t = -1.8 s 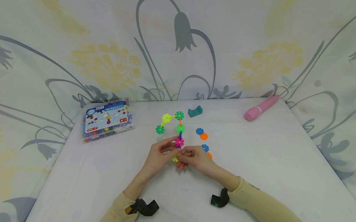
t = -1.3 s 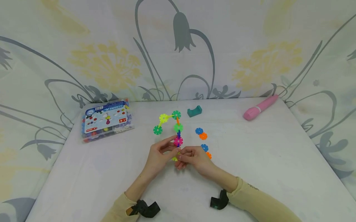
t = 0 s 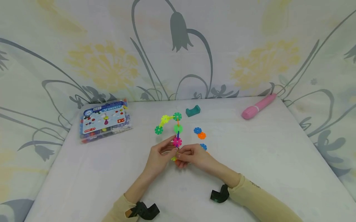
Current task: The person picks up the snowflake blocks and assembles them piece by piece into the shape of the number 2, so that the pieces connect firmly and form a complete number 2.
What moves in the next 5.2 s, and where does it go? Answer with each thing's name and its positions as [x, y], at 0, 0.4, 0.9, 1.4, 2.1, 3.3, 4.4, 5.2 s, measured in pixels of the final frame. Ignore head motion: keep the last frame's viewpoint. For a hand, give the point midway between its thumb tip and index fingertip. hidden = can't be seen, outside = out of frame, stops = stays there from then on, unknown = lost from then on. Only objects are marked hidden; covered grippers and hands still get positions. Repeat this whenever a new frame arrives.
multicolored snowflake block assembly: [177, 132] [184, 135] [185, 136] [181, 133] [180, 133] [181, 134] [175, 129] [168, 127]
white snowflake block: hidden [188, 159] [188, 159] [188, 159] [188, 159] [188, 157] [178, 156] [176, 158]
right hand: [178, 156] [184, 145] [185, 146] [188, 148] [190, 159] [188, 157] [180, 155] [179, 157]

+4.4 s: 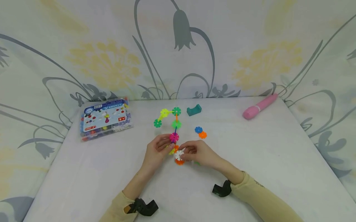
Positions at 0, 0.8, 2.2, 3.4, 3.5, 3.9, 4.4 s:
white snowflake block: [179, 155] [177, 158] [182, 162] [169, 157] stops
right hand: [181, 154] [180, 156] [184, 161] [204, 145] stops

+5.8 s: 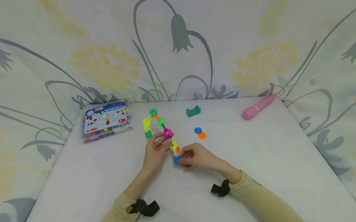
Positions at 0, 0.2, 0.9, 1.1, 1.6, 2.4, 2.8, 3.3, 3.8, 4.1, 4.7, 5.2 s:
multicolored snowflake block assembly: [164, 127] [164, 127] [163, 128] [165, 128] [165, 128] [168, 129] [179, 134] [187, 126] [186, 126] [182, 123] [176, 121] [177, 122]
white snowflake block: [175, 152] [175, 152] [175, 153] [176, 154] [174, 155] [175, 157] [176, 162] [180, 151] [180, 151] [177, 147] [172, 145] [172, 145]
blue snowflake block: [178, 160] [178, 160] [177, 159] [177, 160] [176, 162] [176, 163] [175, 169] [177, 157] [178, 158] [175, 155] [170, 151] [171, 152]
left hand: [171, 137] [171, 137] [173, 137] [174, 138] [174, 139] [177, 140] [182, 145] [184, 148] [184, 146] [180, 142] [174, 139] [174, 140]
right hand: [180, 162] [180, 161] [180, 160] [179, 161] [178, 162] [179, 162] [180, 155] [185, 146] [186, 144] [195, 145] [203, 156] [202, 159]

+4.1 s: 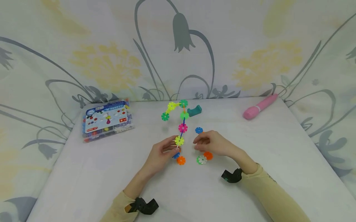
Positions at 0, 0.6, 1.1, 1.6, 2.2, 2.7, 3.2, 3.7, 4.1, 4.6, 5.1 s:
multicolored snowflake block assembly: [184, 123] [178, 121] [178, 122] [181, 124] [183, 124] [187, 127] [189, 128] [188, 128] [189, 127] [191, 129] [193, 132]
white snowflake block: [202, 160] [202, 160] [202, 157] [195, 147] [185, 148] [182, 152] [183, 153] [182, 152] [181, 151] [181, 153] [181, 154]
right hand: [196, 145] [204, 156] [203, 159] [194, 151] [186, 151] [185, 154] stops

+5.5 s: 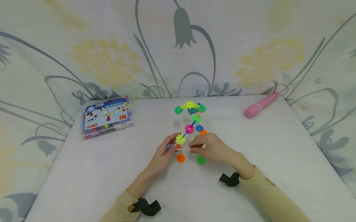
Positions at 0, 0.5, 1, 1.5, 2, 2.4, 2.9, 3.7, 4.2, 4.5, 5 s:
multicolored snowflake block assembly: [191, 126] [187, 124] [187, 124] [188, 124] [188, 125] [189, 125] [189, 125] [192, 127] [193, 129] [190, 126] [177, 119]
blue snowflake block: [169, 147] [167, 147] [167, 147] [167, 147] [167, 148] [167, 148] [168, 148] [171, 149] [173, 150] [170, 148] [158, 141]
white snowflake block: [180, 149] [178, 147] [178, 148] [178, 148] [178, 148] [177, 150] hidden hidden hidden hidden [168, 149]
green snowflake block: [201, 160] [201, 160] [200, 158] [196, 151] [190, 150] [188, 150] [184, 151] [181, 152] [182, 154] [180, 152] [168, 143]
left hand: [181, 139] [178, 138] [178, 139] [178, 139] [178, 139] [178, 139] [179, 139] [181, 140] [183, 142] [180, 140] [168, 132]
right hand: [191, 150] [200, 161] [200, 159] [197, 152] [192, 147] [190, 147] [187, 151] [184, 153] [184, 155] [183, 153] [179, 148]

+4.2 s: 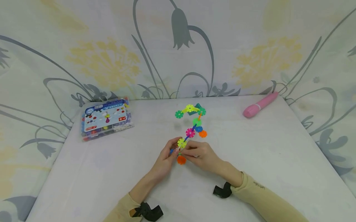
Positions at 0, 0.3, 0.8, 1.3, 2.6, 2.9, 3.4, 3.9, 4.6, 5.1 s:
multicolored snowflake block assembly: [192, 129] [189, 127] [176, 119] [174, 118] [185, 125] [185, 125] [189, 127] [187, 126] [184, 124] [184, 124]
blue snowflake block: [172, 151] [169, 149] [157, 142] [155, 141] [165, 147] [165, 147] [168, 149] [167, 148] stops
white snowflake block: hidden hidden [167, 150] [168, 149] [183, 148] [183, 148] [182, 151] [181, 149] stops
green snowflake block: [181, 155] [179, 152] [167, 144] [165, 142] [175, 149] [175, 149] [177, 152] [176, 150] stops
orange snowflake block: [177, 148] [177, 148] [177, 148] [175, 145] [190, 158] stops
left hand: [182, 143] [179, 141] [168, 133] [165, 132] [175, 138] [176, 139] [178, 140] [177, 139] stops
right hand: [184, 155] [183, 153] [178, 149] [168, 149] [186, 147] [185, 148] [184, 149] [184, 148] [191, 149] [189, 158]

